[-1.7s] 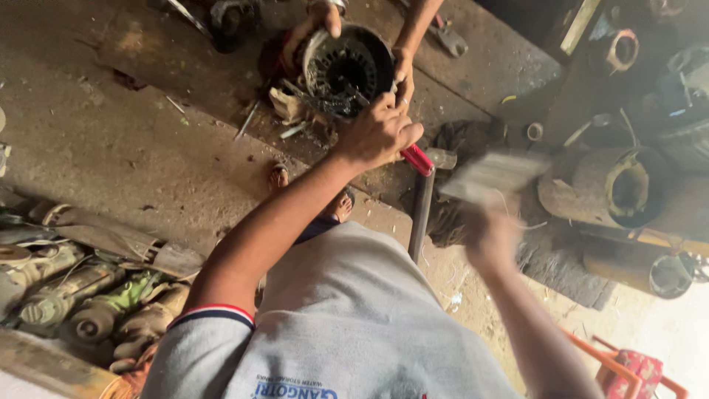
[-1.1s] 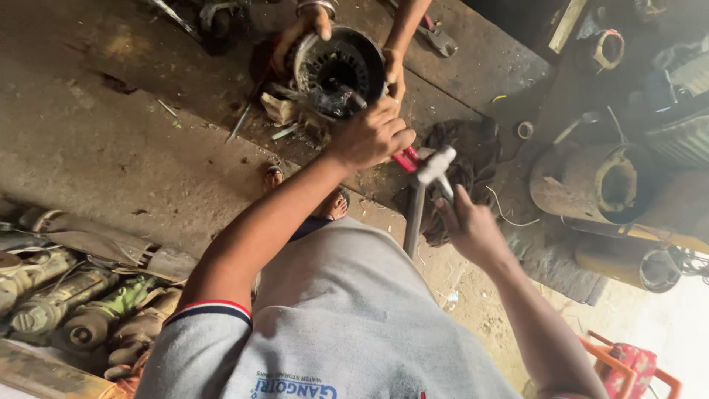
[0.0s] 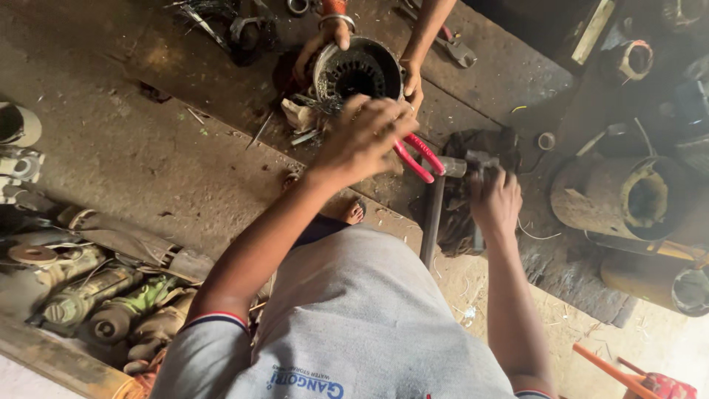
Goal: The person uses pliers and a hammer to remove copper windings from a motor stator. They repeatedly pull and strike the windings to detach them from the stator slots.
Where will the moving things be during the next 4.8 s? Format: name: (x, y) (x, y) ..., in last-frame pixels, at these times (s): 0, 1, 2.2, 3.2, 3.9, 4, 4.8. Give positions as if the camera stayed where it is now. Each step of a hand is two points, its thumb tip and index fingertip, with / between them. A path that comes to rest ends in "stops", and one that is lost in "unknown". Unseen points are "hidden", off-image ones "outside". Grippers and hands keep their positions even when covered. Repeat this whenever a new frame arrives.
red-handled pliers: (401, 144) (399, 124) (410, 127) (387, 126) (393, 134) (391, 134) (399, 130)
small metal-handled hammer: (481, 191) (456, 175) (456, 175) (456, 175) (454, 186) (456, 186) (641, 216)
round metal motor stator: (357, 80) (358, 67) (367, 66) (344, 73) stops
bundle of blackened copper windings: (332, 106) (320, 66) (351, 91) (337, 100) stops
left hand: (399, 166)/(410, 122) (365, 17)/outside (361, 7)/outside (396, 142)/(386, 132) (388, 161)/(394, 145) (395, 162)/(398, 146) (412, 147)/(388, 140)
right hand: (474, 176)/(491, 169) (396, 143)/(402, 139) (413, 129)/(422, 123) (414, 104)/(430, 95) (443, 190)/(467, 188) (449, 185)/(471, 185) (545, 237)/(559, 209)

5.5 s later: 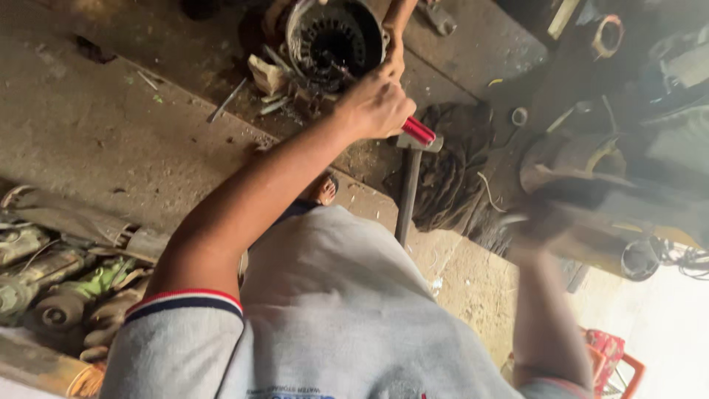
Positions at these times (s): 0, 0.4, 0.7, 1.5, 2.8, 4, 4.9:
red-handled pliers: (390, 109) (390, 124) (390, 114) (385, 115) (378, 101) (390, 111) (394, 113)
small metal-handled hammer: (571, 211) (644, 241) (504, 168) (515, 228) (463, 167) stops
round metal motor stator: (336, 45) (336, 45) (336, 45) (336, 45) (336, 45) (342, 44) (354, 55)
bundle of blackened copper windings: (330, 76) (330, 76) (330, 76) (330, 76) (333, 61) (341, 69) (346, 97)
left hand: (406, 123)/(385, 121) (402, 117)/(381, 124) (408, 119)/(393, 125) (406, 119)/(391, 116) (324, 62)/(312, 32) (317, 74)/(326, 46) (325, 2)/outside
right hand: (516, 188)/(529, 170) (521, 187)/(527, 182) (484, 191)/(491, 187) (436, 190)/(448, 190) (388, 96)/(381, 110) (416, 123)/(385, 111) (397, 133)/(390, 145)

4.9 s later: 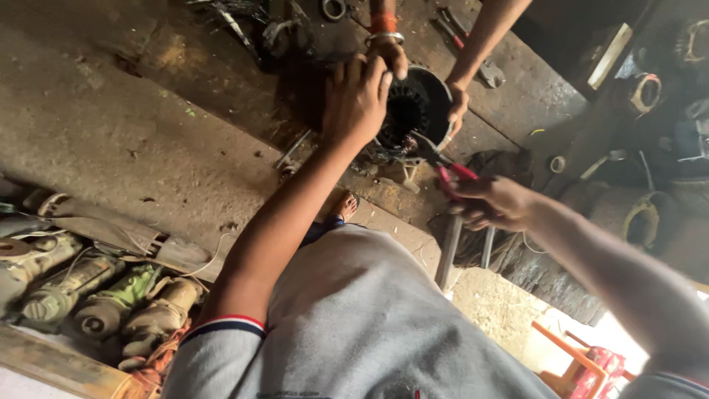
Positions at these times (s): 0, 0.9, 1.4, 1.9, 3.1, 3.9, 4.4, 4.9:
red-handled pliers: (448, 170) (439, 185) (441, 181) (432, 178) (450, 156) (481, 183) (442, 191) (449, 190)
round metal motor stator: (408, 111) (412, 116) (415, 111) (425, 113) (414, 97) (427, 122) stops
bundle of blackened copper windings: (398, 149) (405, 161) (398, 151) (402, 132) (414, 129) outside outside outside
left hand: (388, 71)/(377, 66) (393, 78)/(388, 65) (392, 83)/(390, 71) (406, 108)/(403, 102) (407, 133)/(410, 125) (298, 11)/outside (394, 155)/(403, 118) (399, 162)/(387, 135)
right hand: (451, 189)/(443, 198) (435, 208)/(438, 184) (437, 201)/(437, 184) (417, 209)/(417, 199) (443, 167)/(458, 144) (475, 195)/(477, 188) (442, 186)/(448, 184) (480, 223)/(485, 225)

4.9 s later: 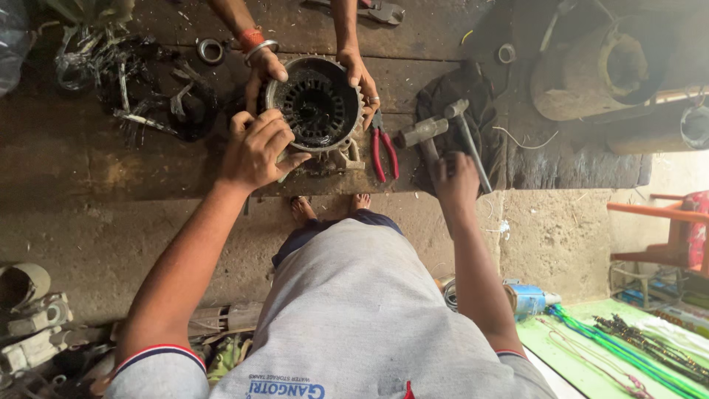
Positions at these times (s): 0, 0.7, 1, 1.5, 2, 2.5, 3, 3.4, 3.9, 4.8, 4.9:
small metal-handled hammer: (468, 139) (468, 139) (468, 139) (468, 139) (468, 139) (468, 139) (468, 139) (468, 139) (468, 139) (504, 188) (463, 197)
red-handled screwdriver: hidden (246, 166) (239, 165) (385, 201) (416, 150) (381, 120) (405, 176) (385, 166) (394, 165) (399, 163) (395, 158)
round metal motor stator: (314, 104) (314, 104) (314, 104) (314, 104) (337, 107) (342, 104) (341, 105) (339, 100) (345, 94) stops
left hand: (310, 158)/(287, 141) (249, 180)/(223, 188) (242, 200)/(248, 210) (336, 226)/(318, 224) (336, 64)/(316, 37) (346, 55)/(324, 55) (349, 55)/(328, 53) (344, 53)/(323, 53) (407, 194)/(415, 173) (423, 164)/(398, 170) (427, 164)/(399, 173)
right hand: (439, 158)/(445, 157) (412, 171)/(410, 161) (417, 170)/(415, 159) (417, 205)/(401, 171) (435, 165)/(428, 145) (408, 111)/(404, 119) (419, 205)/(421, 180) (392, 193)/(400, 169) (466, 144)/(462, 142) (499, 209)/(507, 199) (480, 222)/(487, 216)

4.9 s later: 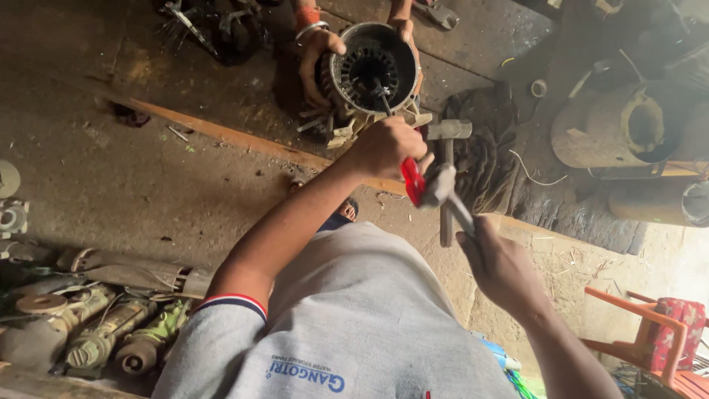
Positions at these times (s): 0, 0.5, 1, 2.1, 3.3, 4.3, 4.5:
red-handled pliers: (422, 134) (422, 134) (422, 134) (422, 134) (422, 134) (414, 140) (397, 137)
small metal-handled hammer: (456, 207) (436, 227) (420, 237) (421, 232) (477, 171) (476, 163) (476, 163)
red-handled screwdriver: (401, 150) (387, 158) (386, 155) (386, 146) (397, 142) (340, 23) (344, 22)
left hand: (431, 165)/(401, 164) (415, 168)/(391, 167) (409, 172)/(395, 168) (394, 175)/(386, 173) (415, 171)/(408, 163) (358, 22)/(349, 4) (359, 30)/(355, 10)
right hand: (465, 239)/(474, 236) (441, 261)/(450, 242) (429, 268)/(439, 270) (416, 273)/(423, 273) (455, 170)/(468, 161) (412, 164)/(405, 147) (406, 154)/(398, 132)

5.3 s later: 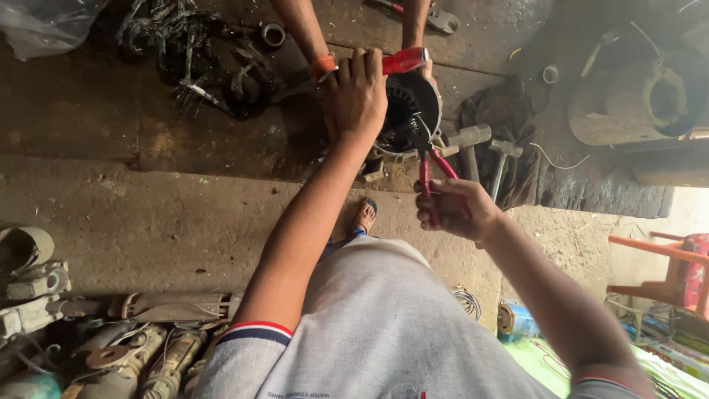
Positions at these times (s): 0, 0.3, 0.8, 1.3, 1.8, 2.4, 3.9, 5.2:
red-handled pliers: (433, 168) (431, 163) (432, 162) (453, 158) (439, 163) (433, 158) (429, 189) (421, 180)
red-handled screwdriver: (360, 70) (364, 65) (363, 62) (370, 63) (366, 70) (352, 76) (355, 71) (319, 156)
round metal motor stator: (399, 113) (403, 110) (403, 106) (410, 107) (409, 114) (401, 113) (407, 112) (409, 125)
left hand: (382, 69)/(372, 52) (386, 67)/(376, 53) (388, 68)/(379, 50) (392, 68)/(383, 53) (394, 72)/(385, 56) (387, 71)/(373, 58) (384, 69)/(372, 54) (318, 147)/(318, 139)
right hand: (434, 183)/(418, 189) (423, 183)/(421, 189) (428, 181)/(422, 185) (449, 181)/(447, 189) (436, 181)/(437, 188) (435, 185)/(433, 193) (430, 215)/(432, 190) (421, 199)/(415, 201)

